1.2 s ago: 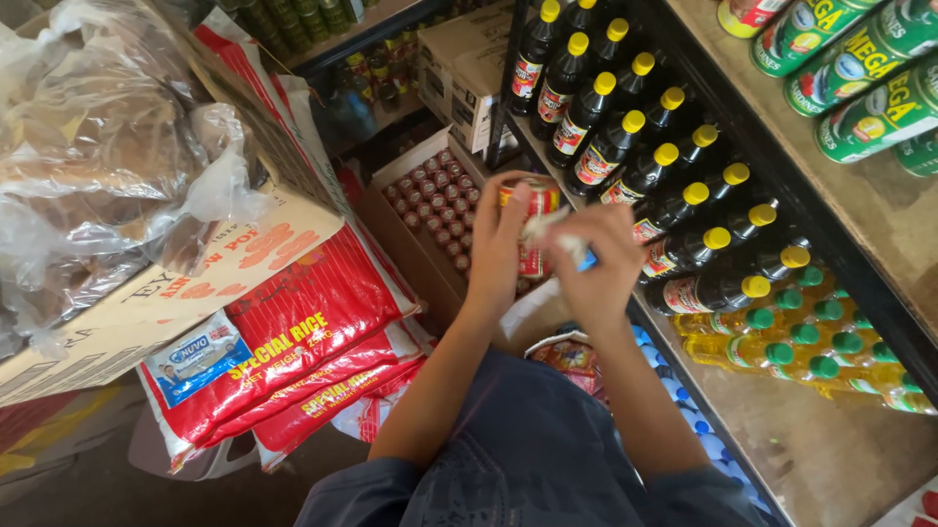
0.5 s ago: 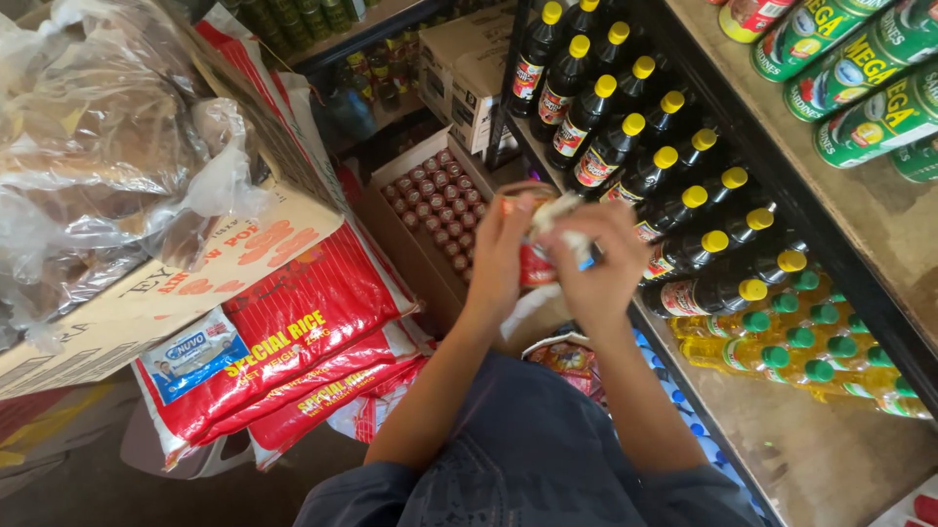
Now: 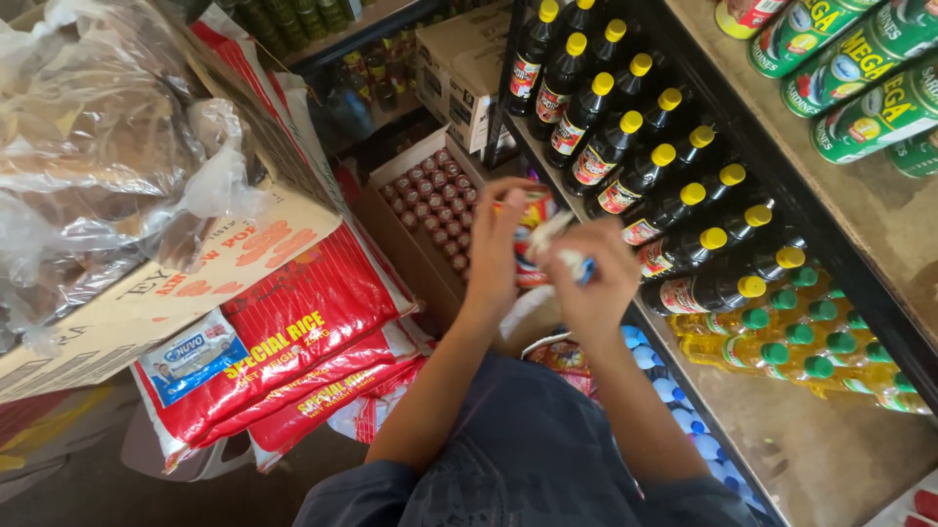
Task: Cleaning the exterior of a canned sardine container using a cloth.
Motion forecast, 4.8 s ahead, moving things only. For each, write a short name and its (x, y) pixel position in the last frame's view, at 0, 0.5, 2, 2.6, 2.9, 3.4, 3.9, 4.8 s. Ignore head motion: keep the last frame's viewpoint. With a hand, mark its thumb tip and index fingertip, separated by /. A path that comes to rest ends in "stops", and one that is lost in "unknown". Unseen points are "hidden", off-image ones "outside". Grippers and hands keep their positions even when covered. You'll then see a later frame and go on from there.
red sardine can: (528, 237) (522, 215) (521, 230) (551, 246) (534, 227) (534, 231) (534, 237) (539, 237)
white and blue cloth: (563, 249) (560, 240) (557, 247) (588, 206) (564, 253) (563, 246) (570, 231) (576, 224)
left hand: (518, 190)/(533, 182) (517, 176)/(514, 167) (517, 187)/(518, 180) (552, 204)/(562, 198) (518, 179)/(530, 179) (518, 186)/(529, 181) (528, 189)/(540, 180) (537, 190)/(548, 182)
right hand: (539, 247)/(551, 248) (536, 239)/(552, 238) (530, 246)/(548, 244) (568, 199)/(582, 199) (534, 257)/(550, 253) (541, 243)/(558, 244) (547, 231)/(564, 231) (556, 218)/(566, 223)

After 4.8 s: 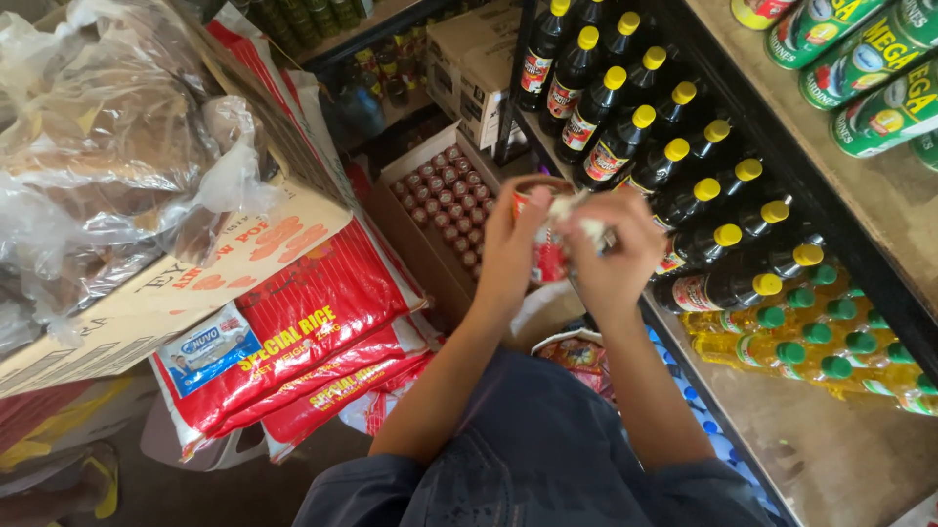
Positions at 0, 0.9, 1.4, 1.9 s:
red sardine can: (544, 234) (548, 239) (555, 245) (557, 248)
left hand: (542, 187)/(553, 179) (553, 200)/(562, 188) (560, 205)/(572, 192) (561, 210)/(573, 197)
right hand: (560, 215)/(571, 220) (564, 212)/(581, 214) (583, 203)/(591, 204) (577, 199)/(588, 203)

